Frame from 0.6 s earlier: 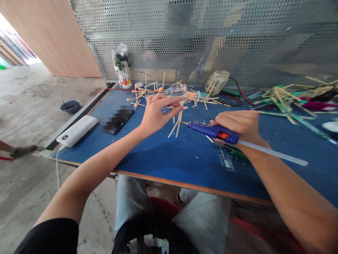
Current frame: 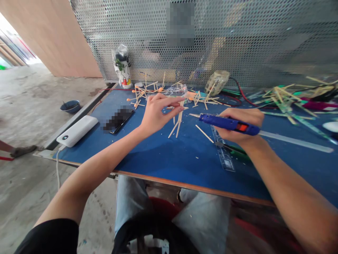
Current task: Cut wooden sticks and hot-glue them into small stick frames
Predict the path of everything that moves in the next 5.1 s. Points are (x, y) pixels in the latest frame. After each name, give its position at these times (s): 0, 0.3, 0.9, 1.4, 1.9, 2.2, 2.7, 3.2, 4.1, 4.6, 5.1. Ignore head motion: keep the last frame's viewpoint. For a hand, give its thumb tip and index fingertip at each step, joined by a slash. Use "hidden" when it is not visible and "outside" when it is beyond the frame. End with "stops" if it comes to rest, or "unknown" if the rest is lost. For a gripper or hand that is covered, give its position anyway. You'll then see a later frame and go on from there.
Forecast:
blue hot glue gun: (232, 125) (226, 126) (220, 127) (240, 123) (252, 102) (243, 125) (247, 125) (253, 125) stops
small wooden stick frame: (178, 121) (178, 121) (178, 121) (178, 121) (178, 121) (178, 121) (178, 122) (174, 108) (181, 88) (192, 92) (196, 98)
left hand: (180, 107)/(185, 99) (181, 108)/(185, 99) (180, 108)/(185, 100) (181, 108)/(185, 100) (181, 109)/(185, 101) (181, 109)/(185, 101) (181, 108)/(185, 100) (173, 96)/(176, 89) (166, 97)/(164, 96) (171, 104)/(170, 104) (176, 108)/(173, 110)
right hand: (214, 122)/(220, 124) (208, 125)/(216, 127) (206, 126)/(216, 128) (213, 120)/(219, 122) (233, 113)/(245, 113) (242, 119)/(252, 118) (189, 119)/(188, 121) (212, 98)/(209, 100) (193, 116)/(189, 118) (190, 107)/(187, 101) (196, 103)/(195, 108)

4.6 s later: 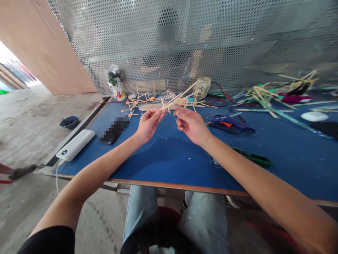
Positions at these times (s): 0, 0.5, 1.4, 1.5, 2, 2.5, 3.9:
small wooden stick frame: (176, 100) (180, 105) (184, 107) (184, 107) (184, 111) (182, 119) (165, 99)
left hand: (160, 112)/(159, 112) (165, 115)/(163, 117) (170, 116)/(165, 119) (171, 117)/(166, 119) (174, 126)/(168, 124) (169, 124)/(168, 124) (161, 113)/(156, 115)
right hand: (175, 113)/(173, 108) (179, 110)/(181, 114) (180, 108)/(181, 116) (181, 108)/(181, 117) (174, 121)/(175, 121) (174, 130)/(174, 125) (200, 151)/(181, 136)

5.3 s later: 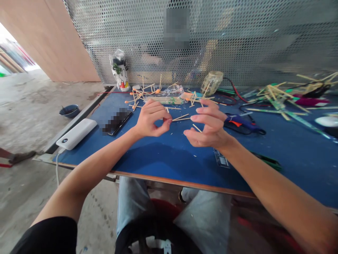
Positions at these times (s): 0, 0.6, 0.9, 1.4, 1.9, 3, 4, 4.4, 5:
small wooden stick frame: (176, 117) (175, 118) (174, 118) (172, 118) (172, 118) (175, 118) hidden hidden (185, 116)
left hand: (171, 120)/(168, 123) (170, 116)/(166, 121) (169, 116)/(166, 121) (171, 118)/(168, 121) (172, 120)/(168, 123) (170, 120)/(167, 125) (189, 135)/(191, 121) (190, 132)/(191, 122) (189, 130)/(187, 124)
right hand: (188, 131)/(188, 137) (211, 100)/(197, 101) (249, 91)/(209, 93) (217, 99)/(188, 101) (212, 106)/(190, 108) (196, 117)/(177, 139) (192, 118)/(169, 157) (193, 118)/(167, 157) (194, 117)/(166, 156)

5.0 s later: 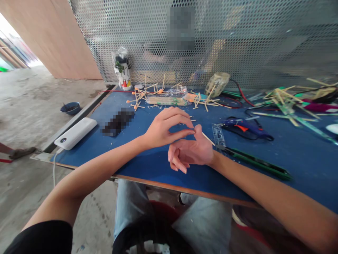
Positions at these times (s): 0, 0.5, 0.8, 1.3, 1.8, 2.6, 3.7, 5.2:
left hand: (194, 134)/(192, 128) (191, 133)/(191, 128) (191, 133)/(189, 130) (192, 134)/(193, 129) (191, 134)/(192, 130) (175, 107)/(171, 107) (189, 131)/(191, 128) (184, 122)/(181, 123)
right hand: (199, 121)/(169, 162) (192, 121)/(168, 161) (194, 122)/(168, 161) (195, 121)/(168, 161) (192, 123)/(168, 161) (194, 121)/(170, 156) stops

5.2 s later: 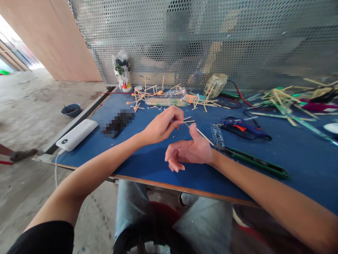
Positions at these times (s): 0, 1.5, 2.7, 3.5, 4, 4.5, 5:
left hand: (182, 123)/(180, 124) (187, 134)/(184, 133) (188, 129)/(187, 128) (182, 125)/(182, 127) (181, 124)/(181, 128) (177, 120)/(178, 121) (169, 125)/(177, 120)
right hand: (193, 121)/(166, 161) (188, 125)/(170, 160) (190, 121)/(167, 157) (189, 121)/(164, 156) (189, 121)/(165, 155) (192, 120)/(166, 155) (194, 121)/(164, 153)

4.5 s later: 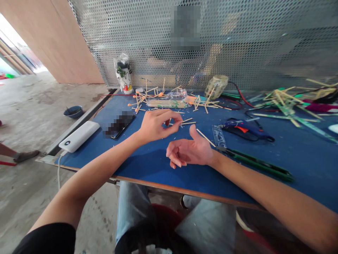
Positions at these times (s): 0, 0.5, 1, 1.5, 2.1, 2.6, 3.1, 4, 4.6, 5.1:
left hand: (178, 122)/(180, 123) (171, 127)/(178, 122) (178, 127)/(177, 129) (179, 128)/(181, 128) (186, 132)/(188, 131) (181, 119)/(182, 116) (179, 119)/(179, 118) (175, 115)/(176, 114) (176, 118)/(178, 117) (179, 118)/(179, 118)
right hand: (193, 122)/(168, 157) (195, 123)/(165, 155) (193, 152)/(177, 158) (192, 120)/(196, 121) (191, 132)/(186, 131) (200, 113)/(184, 118) (195, 135)/(179, 121) (210, 130)/(181, 114) (199, 138)/(178, 119) (190, 129)/(186, 128)

